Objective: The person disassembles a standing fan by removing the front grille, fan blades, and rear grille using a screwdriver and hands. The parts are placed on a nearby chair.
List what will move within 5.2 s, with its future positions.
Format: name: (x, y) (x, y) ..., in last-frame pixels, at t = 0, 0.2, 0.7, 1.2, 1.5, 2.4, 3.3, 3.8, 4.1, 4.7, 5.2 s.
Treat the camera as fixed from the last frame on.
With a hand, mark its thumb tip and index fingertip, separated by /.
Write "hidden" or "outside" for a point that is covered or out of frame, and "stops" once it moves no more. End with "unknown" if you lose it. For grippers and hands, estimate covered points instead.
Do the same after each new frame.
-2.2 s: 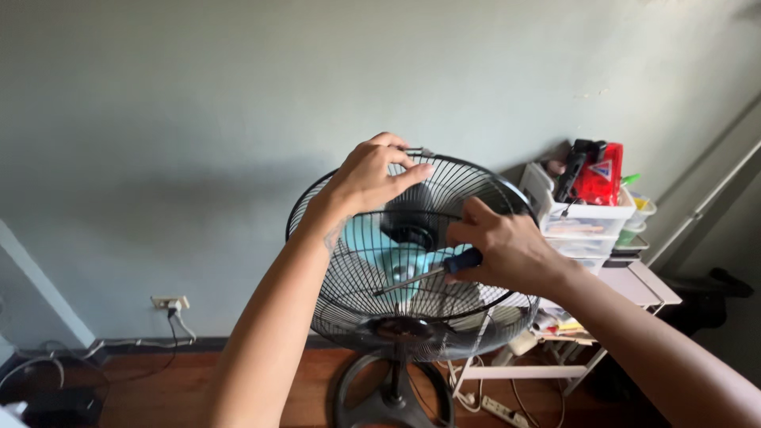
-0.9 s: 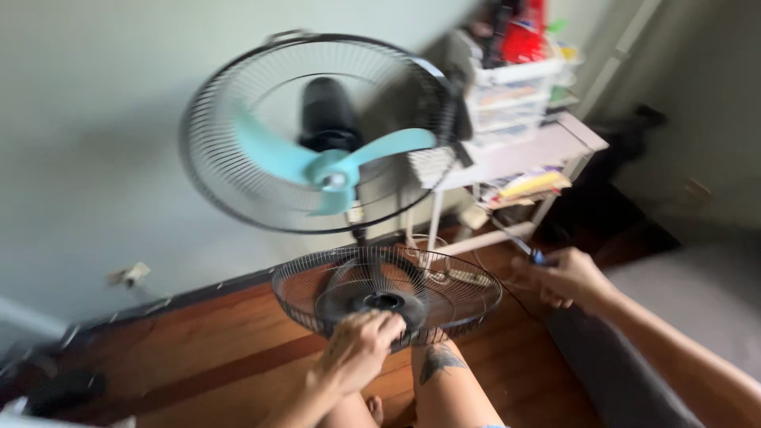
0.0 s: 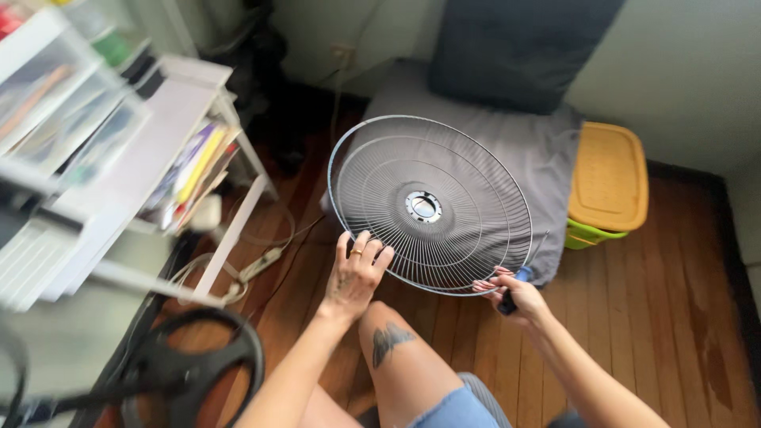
round wire front grille: (426, 206) (443, 178) (412, 161) (393, 163) stops
blue-handled screwdriver: (522, 276) (504, 242) (452, 218) (457, 236) (364, 269) (493, 232) (481, 209) hidden hidden hidden hidden
left hand: (377, 264)/(387, 252) (400, 255)/(413, 228) (409, 247)/(412, 220) (370, 273)/(365, 246) (288, 352)/(270, 333) (379, 315)/(375, 295) (444, 267)/(442, 259) (174, 354)/(160, 343) outside outside outside
right hand: (496, 279)/(498, 267) (480, 241)/(492, 233) (435, 212)/(452, 206) (447, 226)/(445, 235) (361, 271)/(357, 279) (478, 230)/(487, 228) (470, 221)/(501, 210) (176, 294)/(174, 276) outside outside outside

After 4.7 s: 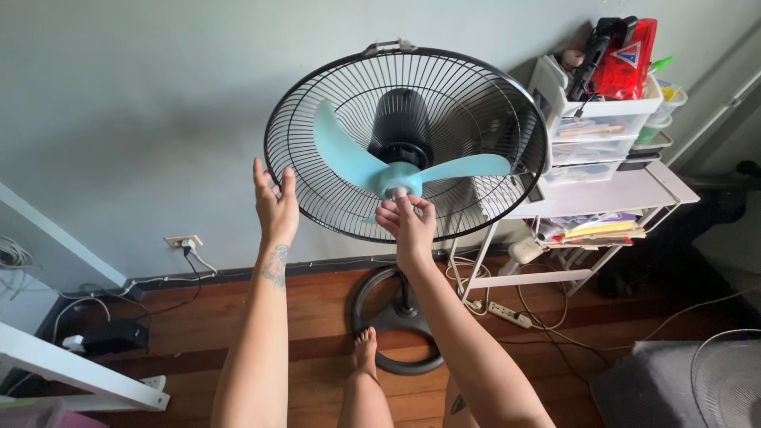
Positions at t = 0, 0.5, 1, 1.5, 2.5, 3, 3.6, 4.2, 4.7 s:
light blue fan blade: (400, 182) (400, 182) (434, 189) (446, 184) (437, 181) (437, 181) (460, 167) (452, 181) (451, 178)
small grey blade cap: (400, 194) (416, 197) (434, 201) (445, 197) (431, 193) (438, 196) (468, 185) (452, 197) (453, 189)
black fan head with rear grille: (404, 145) (417, 148) (433, 152) (433, 152) (433, 152) (433, 152) (444, 143) (433, 153) (433, 153)
left hand: (290, 173)/(256, 162) (293, 196)/(269, 184) (362, 200)/(333, 187) (408, 164)/(405, 164) (417, 131)/(414, 139) (419, 136)/(417, 142) (428, 164)/(423, 173) (407, 170)/(407, 175) (407, 172)/(405, 175)
right hand: (403, 193)/(408, 198) (413, 196)/(422, 201) (438, 200)/(430, 205) (440, 199)/(448, 210) (432, 221)/(449, 217) (425, 201)/(446, 200) (475, 182)/(460, 200) (447, 205)/(461, 191) (449, 188)/(459, 200)

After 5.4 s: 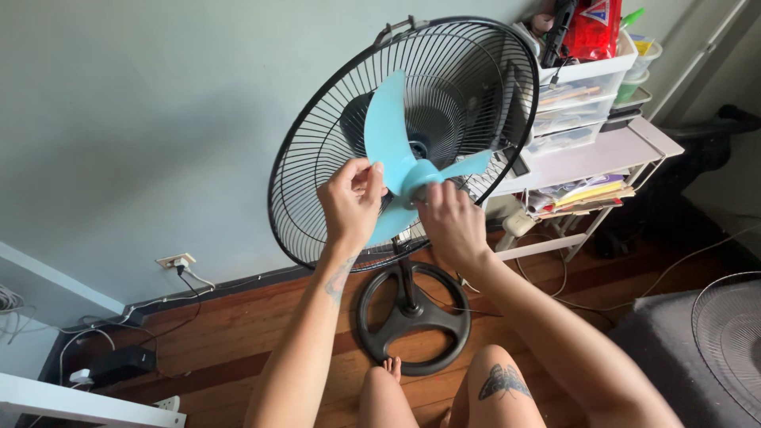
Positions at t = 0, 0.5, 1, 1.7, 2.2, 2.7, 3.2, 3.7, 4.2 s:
small grey blade cap: (423, 193) (423, 190) (426, 190) (424, 192) (424, 196) (425, 194) (425, 195) (440, 206) hidden
right hand: (418, 204)/(438, 194) (416, 195)/(430, 197) (417, 198)/(433, 195) (428, 189)/(430, 205) (423, 195)/(439, 198) (426, 198)/(429, 197) (423, 204)/(441, 199) (423, 204)/(447, 192) (401, 224)/(453, 174)

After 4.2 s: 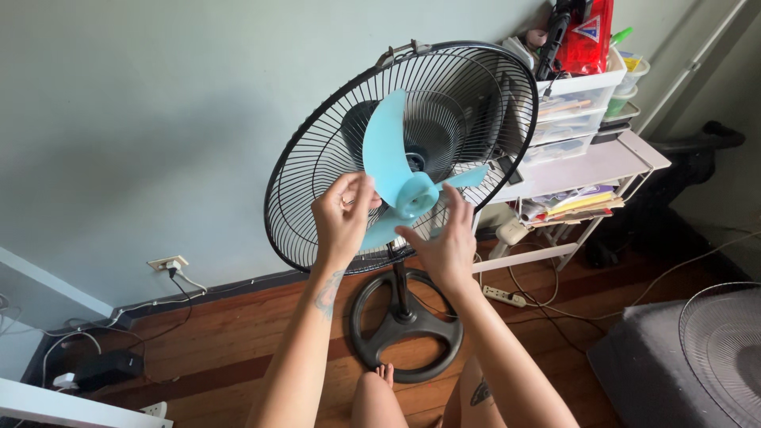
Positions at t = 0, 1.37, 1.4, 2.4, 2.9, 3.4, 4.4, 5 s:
left hand: (368, 181)/(373, 177) (386, 182)/(407, 162) (386, 182)/(407, 162) (376, 216)/(365, 181) (408, 207)/(391, 179) (410, 205)/(400, 185) (387, 205)/(388, 176) (378, 188)/(405, 154)
right hand: (399, 233)/(450, 185) (385, 217)/(431, 177) (385, 216)/(431, 177) (393, 231)/(435, 175) (404, 228)/(425, 176) (398, 217)/(428, 175) (390, 217)/(431, 176) (387, 218)/(425, 176)

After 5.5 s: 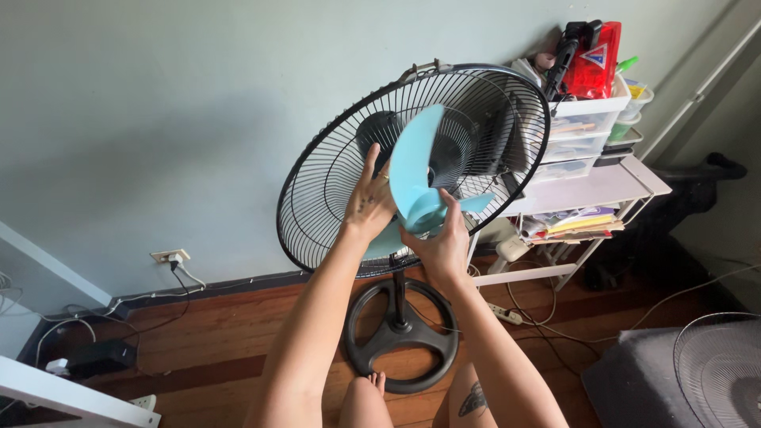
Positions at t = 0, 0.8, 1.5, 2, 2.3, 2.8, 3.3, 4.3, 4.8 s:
light blue fan blade: (423, 209) (424, 211) (421, 207) (421, 207) (423, 204) (428, 208) (433, 209) (528, 265) outside
black fan head with rear grille: (413, 170) (412, 172) (410, 174) (410, 174) (410, 174) (413, 170) (421, 172) (372, 164) (372, 164)
left hand: (394, 191)/(425, 168) (394, 191)/(420, 169) (421, 217)/(407, 201) (424, 218)/(410, 198) (427, 219)/(414, 200) (382, 191)/(417, 158) (433, 175)/(447, 157) (431, 240)/(434, 186) (616, 399)/(618, 365)
right hand: (402, 230)/(444, 188) (402, 232)/(445, 192) (412, 226)/(446, 188) (409, 229)/(445, 191) (409, 230)/(444, 189) (397, 225)/(448, 188) (403, 216)/(449, 194) (499, 281)/(551, 243) (696, 409)/outside

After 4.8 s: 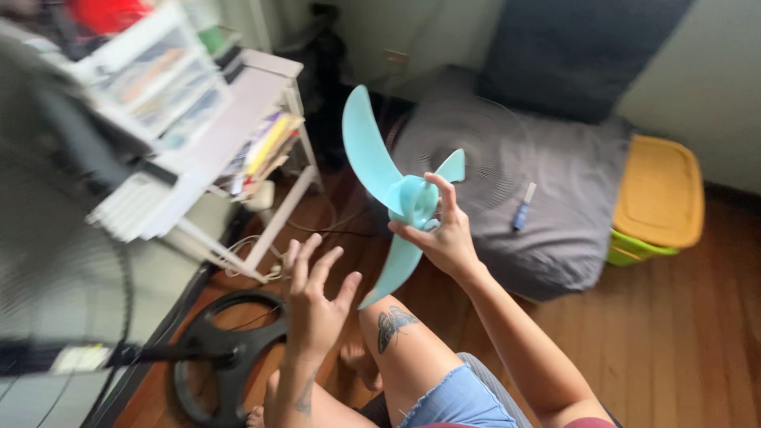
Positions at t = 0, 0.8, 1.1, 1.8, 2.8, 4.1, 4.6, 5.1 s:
light blue fan blade: (411, 200) (455, 141) (451, 151) (439, 138) stops
small grey blade cap: hidden hidden hidden (505, 177) (525, 208) hidden hidden hidden
black fan head with rear grille: (42, 256) (42, 256) (42, 256) (42, 256) (42, 256) (42, 256) (42, 256) (40, 204)
left hand: (355, 275)/(337, 251) (426, 220)/(420, 208) (428, 217)/(424, 207) (449, 217)/(445, 208) (460, 221)/(456, 213) (132, 371)/(104, 372) outside outside
right hand: (394, 230)/(427, 174) (445, 162)/(457, 134) (441, 170)/(456, 144) (514, 175)/(511, 173) (522, 213)/(541, 201) (151, 269)/(154, 243) (37, 274)/(52, 213) outside/(44, 217)

